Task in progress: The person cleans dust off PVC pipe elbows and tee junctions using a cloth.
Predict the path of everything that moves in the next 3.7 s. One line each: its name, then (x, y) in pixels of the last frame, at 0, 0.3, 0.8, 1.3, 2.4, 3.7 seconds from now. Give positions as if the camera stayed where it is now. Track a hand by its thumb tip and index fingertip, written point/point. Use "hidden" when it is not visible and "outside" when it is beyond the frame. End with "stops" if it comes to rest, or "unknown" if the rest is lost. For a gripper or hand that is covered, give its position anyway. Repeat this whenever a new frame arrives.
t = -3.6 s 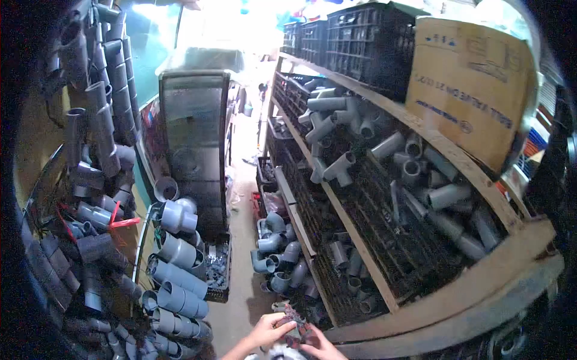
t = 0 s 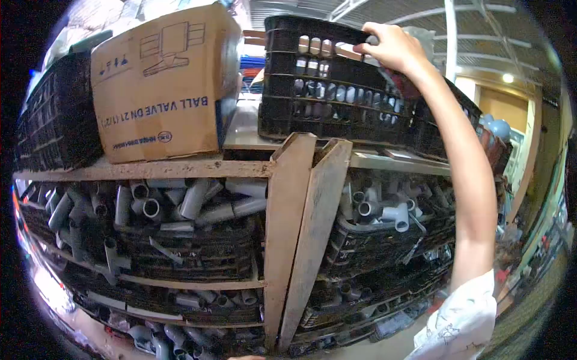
green and red knitted cloth: (403, 84) (399, 74) (398, 79) (384, 81) hidden (428, 223)
black plastic crate: (335, 85) (336, 77) (328, 84) (322, 82) (312, 85) hidden
left hand: outside/(263, 359) (264, 357)/(269, 351) (251, 344)/(257, 340) (257, 348)/(263, 346) unknown

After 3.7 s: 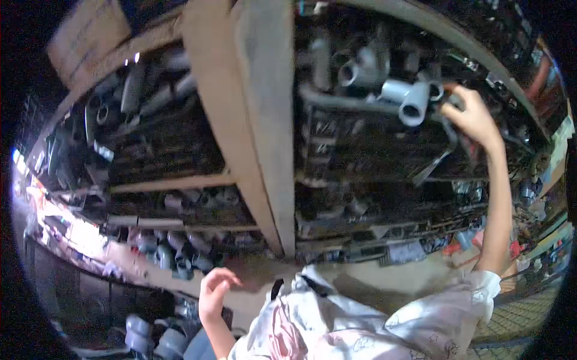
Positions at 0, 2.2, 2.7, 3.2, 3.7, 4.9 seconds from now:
green and red knitted cloth: (462, 135) hidden (383, 290) (382, 306) (379, 311) (386, 302)
left hand: (231, 285)/(235, 277) (359, 309)/(356, 307) (367, 300)/(364, 295) (366, 301)/(370, 299) (372, 312)/(369, 311) (373, 314)/(380, 309)
right hand: (445, 106)/(443, 90) (446, 170)/(439, 160) (395, 271)/(381, 278) (388, 295)/(380, 293) (382, 300)/(377, 297) (393, 300)/(390, 295)

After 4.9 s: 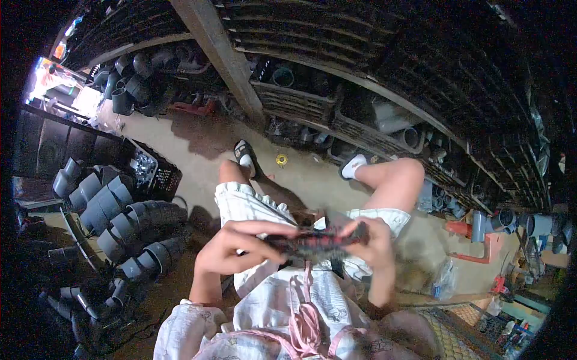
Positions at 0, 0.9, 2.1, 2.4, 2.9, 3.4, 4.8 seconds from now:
green and red knitted cloth: (316, 244) (307, 201) (308, 201) (305, 189) (302, 216) (309, 209) (319, 160)
grey threaded PVC adapter: (283, 77) (283, 77) (283, 77) (283, 77) (283, 77) (283, 77) (269, 74)
left hand: (265, 255)/(281, 255) (281, 205)/(282, 206) (284, 209)/(276, 167) (303, 219)/(278, 176) (288, 215)/(283, 175) (288, 205)/(287, 183) (289, 82)/(279, 70)
right hand: (339, 250)/(340, 235) (338, 205)/(346, 181) (341, 203)/(356, 173) (329, 195)/(348, 165) (324, 204)/(346, 173) (315, 204)/(307, 198) (323, 152)/(324, 154)

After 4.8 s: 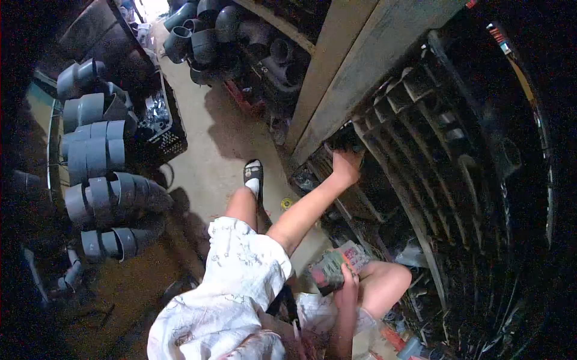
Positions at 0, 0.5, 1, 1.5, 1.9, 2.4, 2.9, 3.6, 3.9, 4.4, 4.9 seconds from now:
green and red knitted cloth: (336, 267) (340, 272) (335, 285) (315, 336) (289, 335) (298, 343) (339, 319) (427, 278) (440, 304) (418, 322) (381, 346)
grey threaded PVC adapter: (343, 144) (350, 196) (296, 301) (292, 318) (283, 303) (274, 322) (313, 303) (373, 308) (383, 337) (389, 359) (374, 333)
left hand: (357, 170)/(356, 151) (351, 208)/(337, 169) (294, 275)/(308, 278) (283, 300)/(307, 284) (271, 291)/(287, 280) (277, 300)/(295, 293) (319, 284)/(332, 276) (402, 309)/(402, 252) (403, 342)/(416, 292) outside/(418, 352) (340, 359)/(381, 305)
right hand: (346, 266)/(343, 262) (352, 275)/(350, 263) (314, 308)/(319, 285) (307, 348)/(336, 320) (287, 349)/(288, 336) (295, 349)/(304, 337) (335, 334)/(347, 306) (415, 298)/(410, 269) (427, 321)/(421, 292) (411, 329)/(398, 307) (395, 354)/(385, 324)

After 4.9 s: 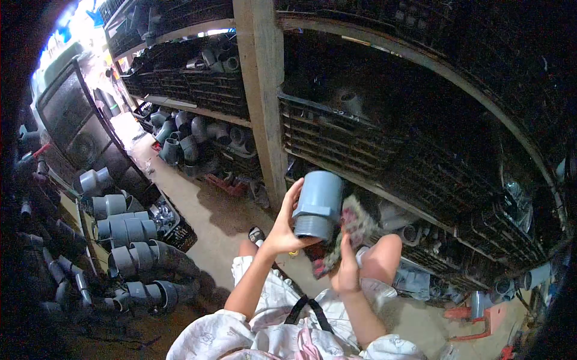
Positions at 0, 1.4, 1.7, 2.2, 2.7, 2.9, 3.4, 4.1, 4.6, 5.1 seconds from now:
green and red knitted cloth: (350, 229) (372, 243) (371, 221) (367, 218) (356, 218) (369, 215) (341, 215) (330, 241) (314, 253) (340, 232)
grey threaded PVC adapter: (318, 205) (338, 228) (337, 238) (333, 256) (327, 249) (332, 247) (325, 244) (317, 219) (316, 219) (300, 242)
left hand: (322, 246)/(302, 181) (331, 234)/(329, 221) (332, 236)/(329, 219) (327, 240)/(330, 230) (329, 231)/(322, 211) (332, 237)/(326, 211) (326, 229)/(321, 191) (307, 219)/(306, 213) (302, 216)/(303, 211) (297, 234)/(308, 219)
right hand: (361, 226)/(339, 214) (342, 255)/(345, 231) (384, 241)/(355, 219) (387, 234)/(357, 220) (379, 231)/(348, 222) (393, 215)/(364, 210) (336, 233)/(337, 218) (318, 252)/(333, 225) (306, 254)/(313, 238) (307, 245)/(320, 220)

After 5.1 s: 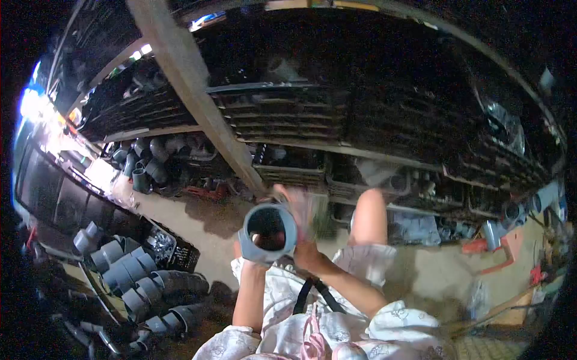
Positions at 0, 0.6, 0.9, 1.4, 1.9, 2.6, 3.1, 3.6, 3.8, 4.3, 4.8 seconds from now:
green and red knitted cloth: (305, 211) (288, 196) (299, 233) (309, 203) hidden hidden hidden hidden hidden hidden (279, 185)
grey threaded PVC adapter: (268, 233) (277, 245) (276, 249) (291, 222) (285, 155) hidden hidden hidden hidden hidden hidden
grey PVC elbow: (194, 143) (194, 143) (194, 143) (194, 143) (194, 143) (194, 143) (194, 143) (194, 143) (194, 143) (187, 143) (219, 225)
left hand: (259, 228)/(270, 207) (270, 236)/(266, 230) (259, 256)/(257, 248) (254, 247)/(237, 236) (245, 234)/(238, 237) (238, 235)/(237, 238) (237, 232)/(237, 237) (231, 220)/(229, 221) (202, 163)/(189, 160) (193, 147)/(178, 145) (220, 237)/(195, 218)
right hand: (274, 236)/(279, 205) (303, 217)/(277, 216) (299, 236)/(288, 233) (308, 215)/(307, 207) (293, 152)/(301, 148) (285, 159)/(290, 153) (282, 150)/(289, 153) (277, 152)/(282, 154) (276, 153)/(282, 151) (275, 153)/(283, 152) (282, 177)/(279, 178)

